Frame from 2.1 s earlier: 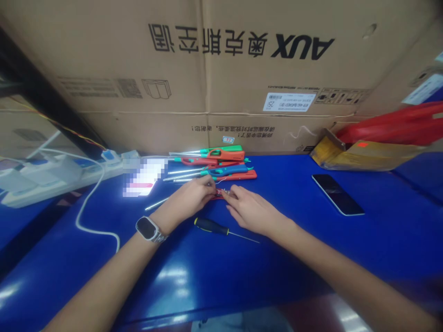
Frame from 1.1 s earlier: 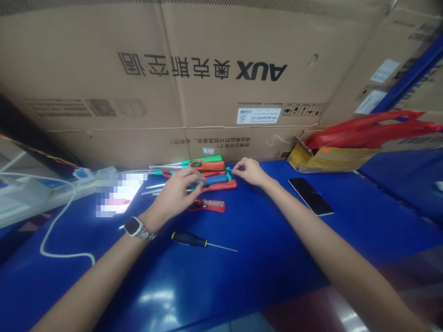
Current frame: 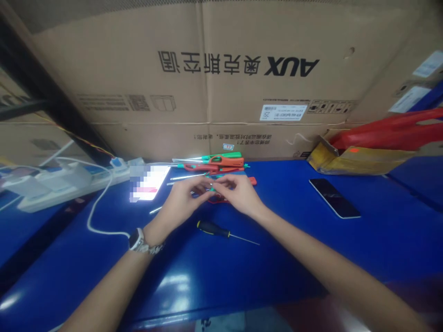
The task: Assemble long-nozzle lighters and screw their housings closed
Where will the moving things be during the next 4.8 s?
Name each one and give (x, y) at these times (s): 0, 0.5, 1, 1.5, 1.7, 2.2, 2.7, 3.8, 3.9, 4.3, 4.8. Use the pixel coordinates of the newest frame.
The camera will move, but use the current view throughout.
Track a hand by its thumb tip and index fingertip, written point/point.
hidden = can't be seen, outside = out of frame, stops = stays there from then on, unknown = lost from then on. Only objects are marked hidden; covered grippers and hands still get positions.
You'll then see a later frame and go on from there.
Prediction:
small green lighter trigger: (212, 188) (208, 194) (209, 193) (214, 195) (214, 198) (213, 199) (213, 197) (211, 194) (211, 194) (211, 196) (214, 198)
silver metal nozzle tube: (156, 210) (156, 210) (162, 207) (165, 202) (165, 203) (164, 203) (162, 202) hidden hidden hidden (154, 203)
left hand: (216, 193)/(215, 185) (210, 194)/(208, 192) (209, 190)/(209, 193) (211, 190)/(213, 193) stops
right hand: (213, 186)/(212, 187) (220, 199)/(221, 201) (221, 199)/(220, 200) (220, 199)/(220, 200) (220, 199)/(220, 201) (221, 199)/(219, 200) (220, 199)/(220, 200) (220, 199)/(222, 201) stops

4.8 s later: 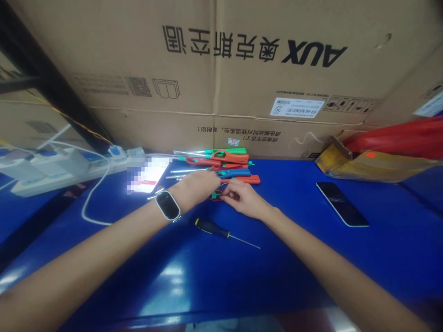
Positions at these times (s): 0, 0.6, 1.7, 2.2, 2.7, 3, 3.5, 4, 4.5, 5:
silver metal nozzle tube: (152, 197) hidden (163, 193) stops
left hand: (210, 185)/(212, 192) (210, 188)/(209, 195) (209, 200)/(210, 202) (211, 200)/(211, 202) (212, 196)/(214, 199) (211, 195)/(211, 200) (210, 194)/(212, 200) (209, 193)/(211, 201) stops

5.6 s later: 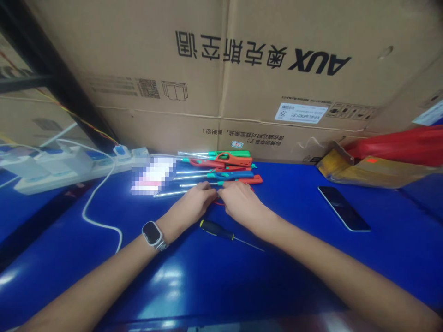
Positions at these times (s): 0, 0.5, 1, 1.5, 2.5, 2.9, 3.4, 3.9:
open red lighter housing: (219, 201) (220, 200) (219, 199) (222, 199) (221, 199) (223, 197) (232, 195) (231, 195)
left hand: (215, 195)/(213, 206) (214, 194)/(216, 201) (214, 195)/(216, 202) (215, 195)/(216, 202) (214, 194)/(215, 201) (217, 198)/(225, 196) (224, 203)/(230, 196) (221, 201)/(226, 195)
right hand: (228, 197)/(225, 201) (229, 196)/(223, 195) (227, 195)/(222, 196) (229, 196)/(227, 197) (230, 198)/(227, 200) (228, 208)/(223, 193) (241, 194)/(235, 190) (239, 195)/(234, 194)

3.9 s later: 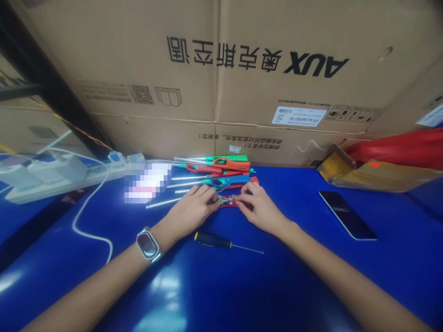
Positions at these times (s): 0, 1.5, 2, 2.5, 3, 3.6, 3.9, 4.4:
open red lighter housing: (229, 202) (219, 204) (220, 206) stops
silver metal nozzle tube: (163, 203) (156, 206) (158, 205) (193, 191) hidden hidden hidden (150, 213)
left hand: (218, 208)/(224, 202) (211, 198)/(215, 199) (208, 201)/(213, 205) (197, 192)/(203, 189) (198, 197)/(206, 197) (198, 197)/(201, 198) (197, 201)/(207, 201) (211, 203)/(212, 205)
right hand: (237, 202)/(232, 201) (223, 206)/(217, 201) (223, 209)/(219, 205) (225, 210)/(220, 208) (220, 210)/(217, 204) (220, 210)/(214, 203) stops

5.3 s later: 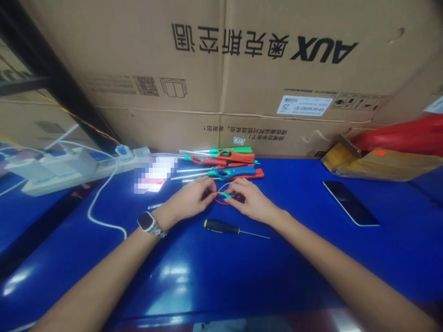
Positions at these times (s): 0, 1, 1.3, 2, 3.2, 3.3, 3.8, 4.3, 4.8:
silver metal nozzle tube: (156, 206) (163, 202) (163, 202) (165, 203) (165, 202) (164, 202) (164, 202) (164, 202) (157, 204)
left hand: (216, 194)/(216, 195) (222, 194)/(222, 201) (220, 192)/(223, 197) (227, 204)/(224, 196) (227, 205)/(223, 198) (227, 204)/(224, 198) (227, 204)/(223, 199) (226, 203)/(223, 197) (218, 204)/(219, 193)
right hand: (226, 200)/(228, 200) (226, 200)/(228, 196) (227, 197)/(225, 190) (233, 192)/(233, 198) (242, 203)/(235, 199) (241, 200)/(235, 198) (243, 195)/(240, 197) (247, 204)/(240, 199) (222, 194)/(218, 191)

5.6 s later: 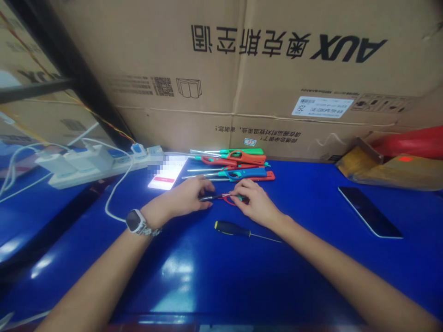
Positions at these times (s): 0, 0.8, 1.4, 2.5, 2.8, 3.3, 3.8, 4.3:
open red lighter housing: (232, 199) (229, 199) (230, 199) (243, 198) stops
silver metal nozzle tube: (208, 197) (218, 195) (219, 196) (183, 198) (187, 196) (191, 195) (188, 197) (186, 198)
left hand: (210, 204)/(215, 193) (219, 194)/(218, 197) (218, 197)/(220, 199) (234, 201)/(235, 189) (241, 199)/(241, 192) (240, 201)/(243, 194) (232, 192)/(237, 193) (232, 193)/(233, 196)
right hand: (232, 197)/(230, 198) (232, 199)/(220, 196) (232, 199)/(222, 195) (247, 195)/(237, 187) (250, 196)/(248, 195) stops

